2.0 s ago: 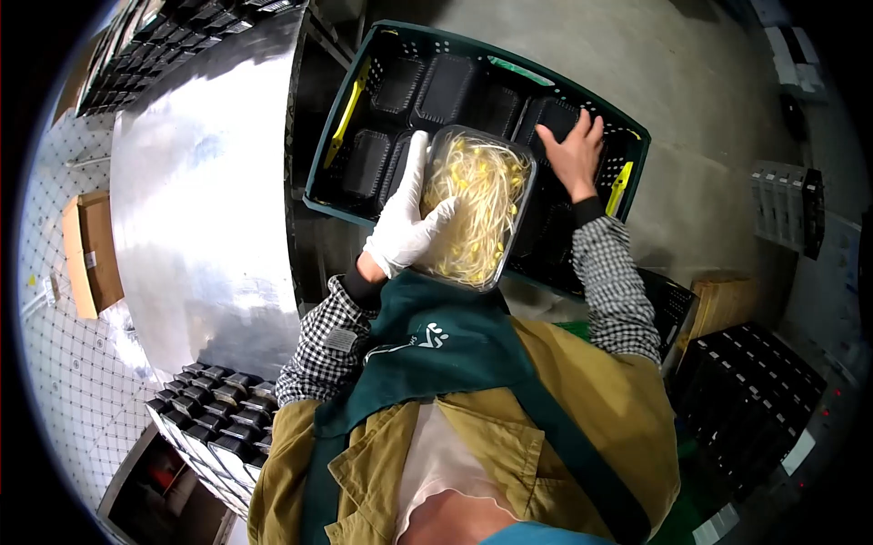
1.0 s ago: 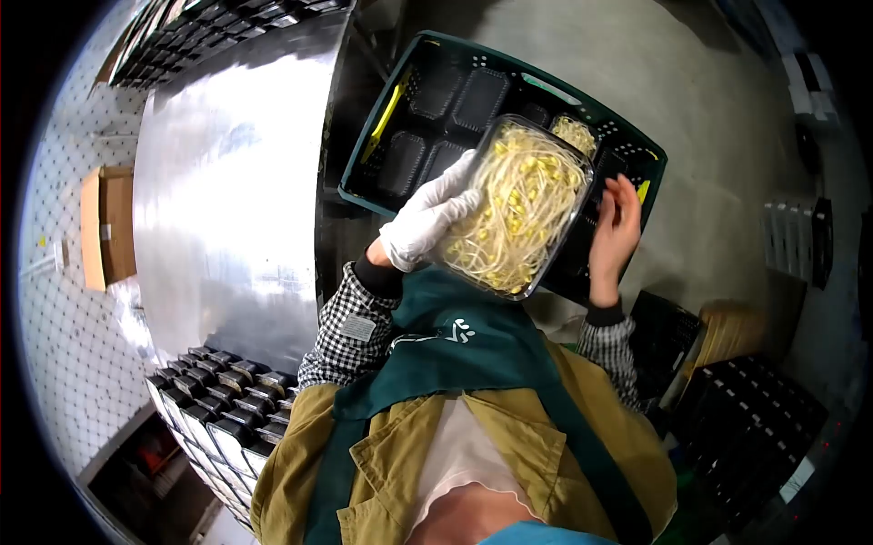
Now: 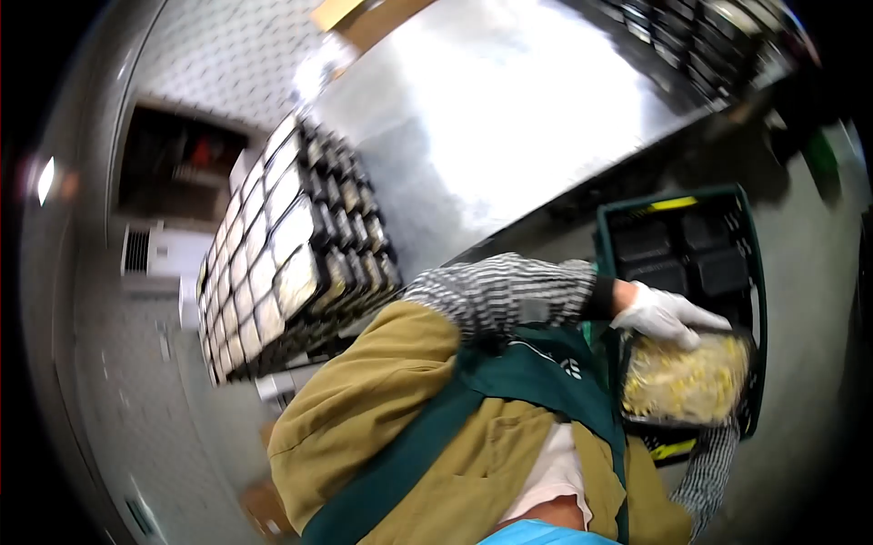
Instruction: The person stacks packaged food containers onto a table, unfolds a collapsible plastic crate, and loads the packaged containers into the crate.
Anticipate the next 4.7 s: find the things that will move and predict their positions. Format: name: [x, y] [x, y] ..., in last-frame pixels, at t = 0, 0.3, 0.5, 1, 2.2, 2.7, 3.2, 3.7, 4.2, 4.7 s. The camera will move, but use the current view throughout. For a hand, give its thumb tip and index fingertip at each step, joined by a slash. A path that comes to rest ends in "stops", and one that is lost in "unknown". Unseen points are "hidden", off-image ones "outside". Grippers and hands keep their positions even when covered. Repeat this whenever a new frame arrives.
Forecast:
black tray of bean sprouts: [685, 377] [709, 324] [607, 162] [363, 97] [327, 100] [309, 113] hidden hidden hidden hidden
black tray of bean sprouts: hidden hidden hidden hidden hidden hidden [669, 385] [714, 392] [729, 379] hidden
black tray of bean sprouts: hidden hidden hidden hidden hidden hidden [671, 292] [679, 294] [720, 338] [739, 385]
left hand: [695, 350]/[722, 329] [690, 276]/[722, 257] [526, 94]/[565, 77] [327, 81]/[330, 66] [322, 87]/[311, 80] [307, 96]/[302, 89] [634, 239]/[654, 211] [667, 301]/[694, 257] [715, 304]/[719, 313] [732, 346]/[739, 344]
right hand: [714, 329]/[715, 322] [728, 308]/[730, 298] [690, 217]/[690, 204] [414, 102]/[421, 110] [389, 115]/[394, 116] [461, 145]/[463, 143] [695, 387]/[714, 407] [721, 421]/[725, 404] [723, 409]/[727, 413] [728, 423]/[733, 424]

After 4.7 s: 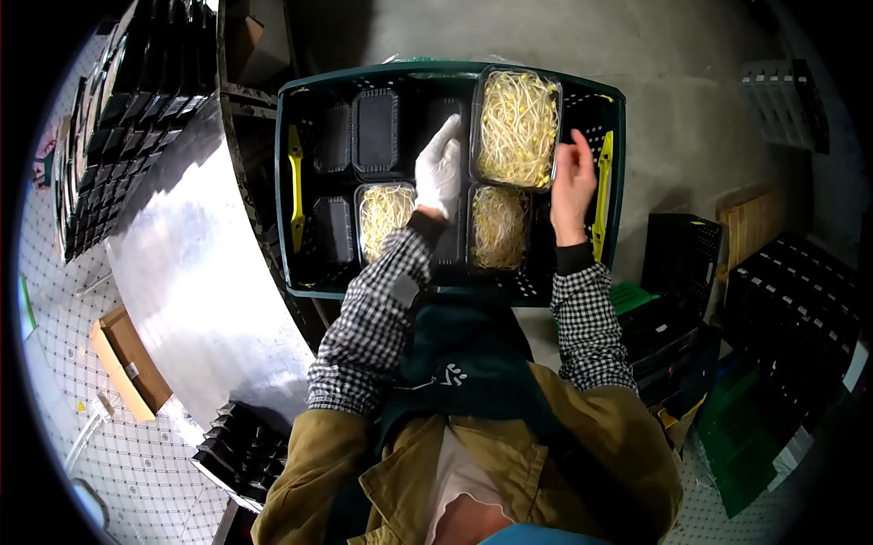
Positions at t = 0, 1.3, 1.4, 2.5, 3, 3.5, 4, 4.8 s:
black tray of bean sprouts: hidden hidden hidden hidden hidden hidden [295, 292] [277, 338]
black tray of bean sprouts: [517, 128] [523, 125] [552, 129] hidden hidden hidden hidden [282, 375]
black tray of bean sprouts: [386, 221] [425, 200] [479, 172] [492, 109] [502, 117] [385, 107] [251, 300] [243, 329]
left hand: [453, 143]/[456, 126] [337, 159]/[350, 135] [391, 95]/[406, 73] [481, 47]/[498, 58] [473, 62]/[498, 71] [257, 214]/[197, 212] [239, 366]/[224, 354] [240, 390]/[232, 388]
right hand: [566, 152]/[574, 138] [559, 80]/[565, 85] [562, 81]/[565, 85] [510, 180]/[518, 180] [528, 184]/[529, 171] [436, 153]/[426, 134] [293, 246]/[292, 236] [225, 315]/[221, 306]

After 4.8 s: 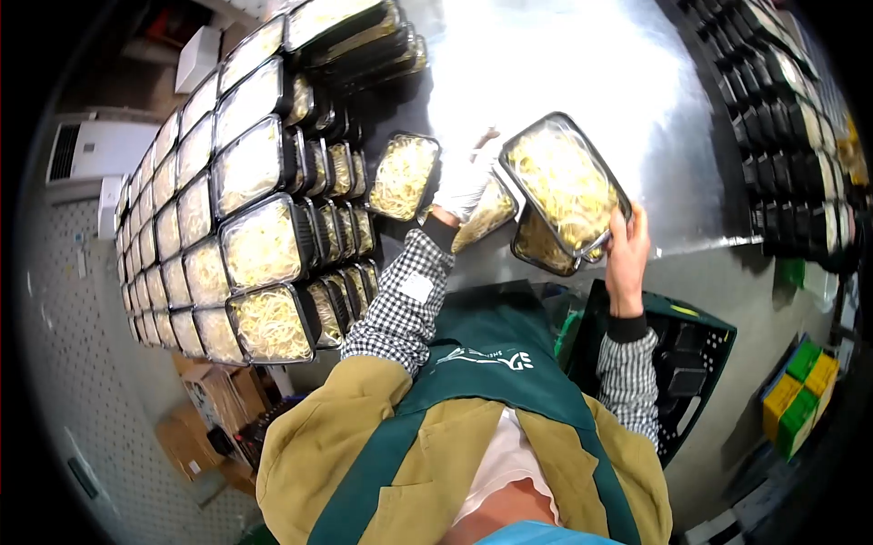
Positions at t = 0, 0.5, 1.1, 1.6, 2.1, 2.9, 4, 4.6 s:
black tray of bean sprouts: hidden [587, 243] [587, 243] [587, 243] [564, 214] [347, 99] [342, 55] [342, 51]
black tray of bean sprouts: [546, 243] [546, 243] [553, 223] [464, 136] [387, 128] hidden hidden hidden
black tray of bean sprouts: [484, 211] [463, 209] [464, 209] [390, 136] hidden hidden hidden hidden
black tray of bean sprouts: [562, 184] [428, 158] [415, 148] hidden hidden hidden hidden hidden
left hand: [488, 152]/[488, 134] [365, 187]/[379, 180] [431, 236]/[420, 222] [353, 151]/[348, 140] [338, 196]/[335, 189] [377, 116]/[353, 86] [353, 62]/[338, 36] [352, 58]/[338, 34]
right hand: [617, 212]/[619, 196] [444, 106]/[436, 102] [568, 183]/[565, 169] [507, 77]/[498, 73] [576, 193]/[585, 182] [426, 73]/[431, 82] [437, 89]/[444, 90] [444, 85]/[446, 90]

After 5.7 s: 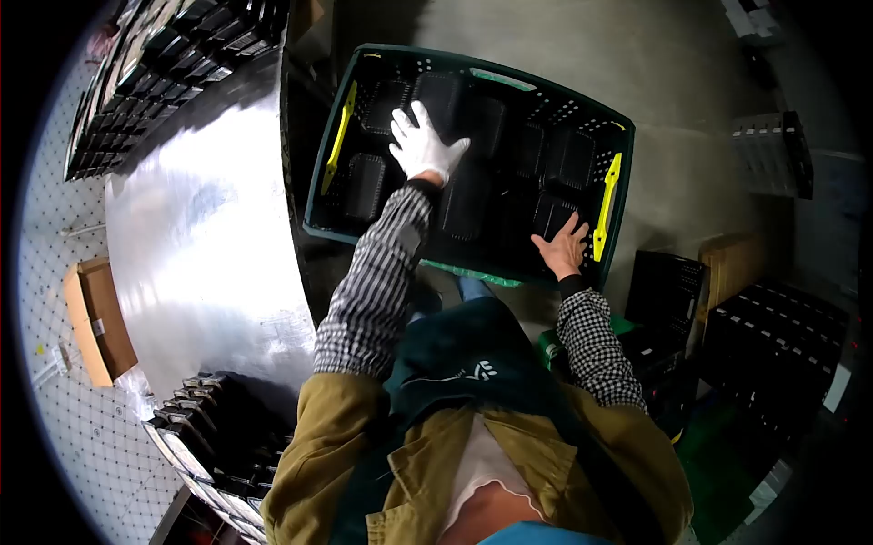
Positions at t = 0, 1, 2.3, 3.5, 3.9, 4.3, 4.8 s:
black tray of bean sprouts: [436, 106] [458, 102] [438, 110] hidden hidden hidden hidden
black tray of bean sprouts: hidden [554, 204] [556, 228] [429, 76] [433, 76] [429, 67] hidden
black tray of bean sprouts: hidden hidden hidden hidden [472, 194] [515, 118] [422, 60]
left hand: [461, 144]/[412, 105] [415, 115]/[438, 112] [404, 128]/[370, 107] [402, 84]/[378, 73] [402, 81]/[398, 65] [375, 41]/[398, 46] [394, 54]/[400, 51]
right hand: [537, 236]/[579, 214] [477, 127]/[472, 119] [564, 224]/[580, 217] [489, 67]/[485, 79] [440, 201]/[490, 171] [573, 121]/[526, 104] [465, 160]/[457, 163]

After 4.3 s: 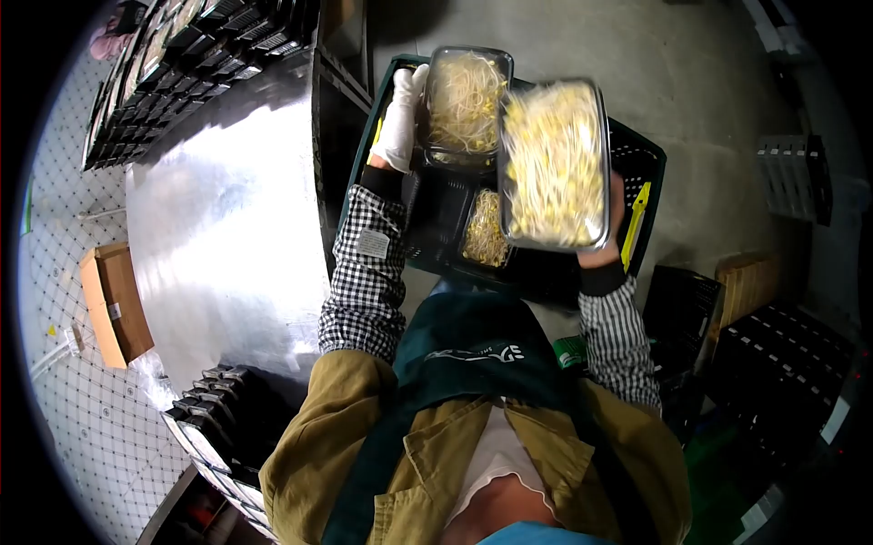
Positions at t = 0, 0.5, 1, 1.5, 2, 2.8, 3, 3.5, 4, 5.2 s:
black tray of bean sprouts: [552, 163] [457, 86] [456, 91] [429, 121] [460, 130] [215, 336] [217, 391] [236, 437] [220, 452] hidden
left hand: [409, 68]/[432, 69] [428, 79]/[434, 74] [431, 83]/[439, 86] [405, 100]/[425, 103] [417, 101]/[433, 102] [167, 402]/[162, 371] [187, 424]/[174, 406] [240, 445]/[205, 441] [246, 447]/[199, 440] [421, 199]/[374, 171]
right hand: [610, 172]/[564, 149] [492, 180]/[484, 182] [508, 158]/[509, 161] [500, 122]/[505, 117] [500, 134]/[496, 119] [278, 285]/[284, 290] [262, 346]/[267, 348] [267, 379]/[267, 370] [317, 321]/[310, 311] [514, 234]/[522, 223]

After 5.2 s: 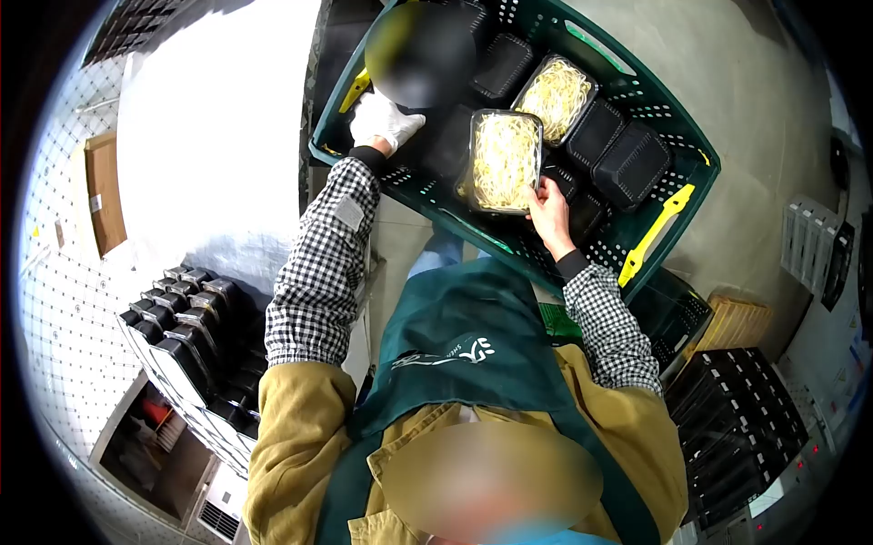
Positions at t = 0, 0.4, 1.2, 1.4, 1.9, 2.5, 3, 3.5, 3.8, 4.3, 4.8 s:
black tray of bean sprouts: [420, 57] [435, 102] [502, 173] [503, 170] hidden hidden hidden hidden hidden hidden hidden
black tray of bean sprouts: [554, 98] [554, 98] [608, 138] [646, 156] [501, 178] hidden hidden hidden hidden hidden hidden
black tray of bean sprouts: [632, 165] [632, 165] [637, 158] [639, 156] [642, 153] [477, 155] [495, 165] hidden hidden hidden hidden
black tray of bean sprouts: hidden hidden hidden hidden hidden [657, 183] [640, 177] [509, 190] [484, 151] [490, 133] [328, 68]
left hand: [423, 119]/[374, 76] [415, 86]/[427, 78] [473, 153]/[483, 132] [474, 154]/[478, 134] [495, 152]/[495, 128] [459, 165]/[461, 136] [474, 158]/[474, 133] [387, 94]/[476, 125] [437, 146]/[452, 139] [430, 141]/[439, 121] [158, 285]/[165, 234]
right hand: [523, 189]/[537, 178] [561, 163]/[565, 164] [649, 163]/[661, 151] [691, 197]/[708, 189] [625, 149]/[670, 158] [618, 196]/[615, 184] [638, 208]/[636, 205] [537, 93]/[524, 82] [557, 110]/[564, 119] [537, 175]/[526, 166] [496, 147]/[484, 127]

